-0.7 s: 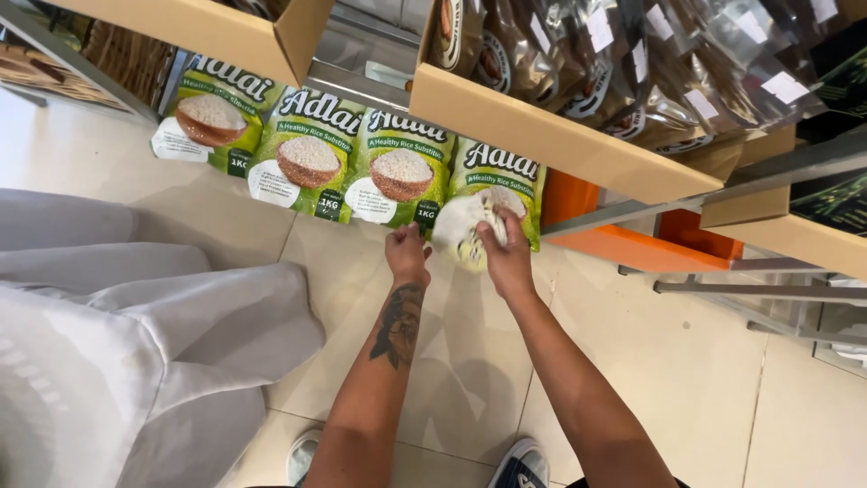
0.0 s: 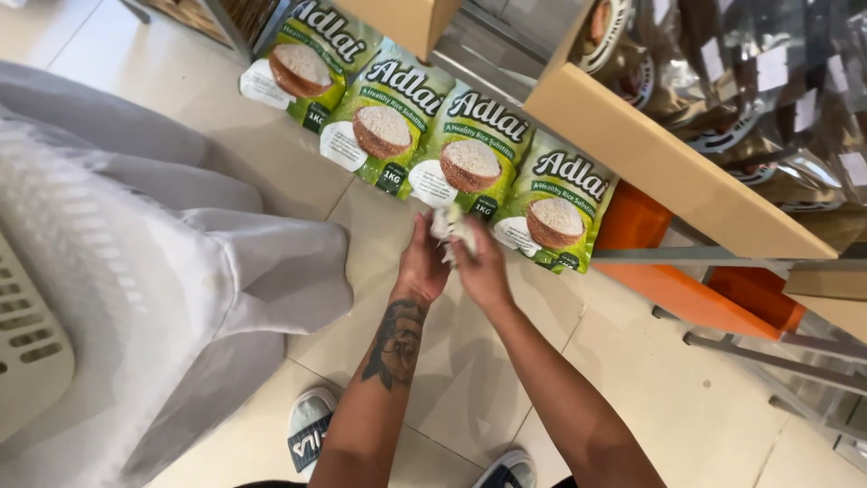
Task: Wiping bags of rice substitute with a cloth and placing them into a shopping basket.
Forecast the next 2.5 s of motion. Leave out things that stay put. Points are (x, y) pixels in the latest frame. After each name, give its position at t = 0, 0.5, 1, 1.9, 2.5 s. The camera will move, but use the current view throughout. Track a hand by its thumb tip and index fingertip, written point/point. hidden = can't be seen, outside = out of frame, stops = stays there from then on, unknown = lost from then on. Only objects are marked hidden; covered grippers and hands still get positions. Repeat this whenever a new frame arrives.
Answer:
white patterned cloth: (451, 230) (514, 258) (194, 357) outside outside
green Adlai rice substitute bag: hidden outside outside outside (72, 327)
left hand: (417, 218)/(441, 208) (507, 272)/(510, 259) outside/(35, 413) outside outside
right hand: (452, 240)/(459, 216) (520, 261)/(520, 244) (285, 319)/(266, 292) outside outside

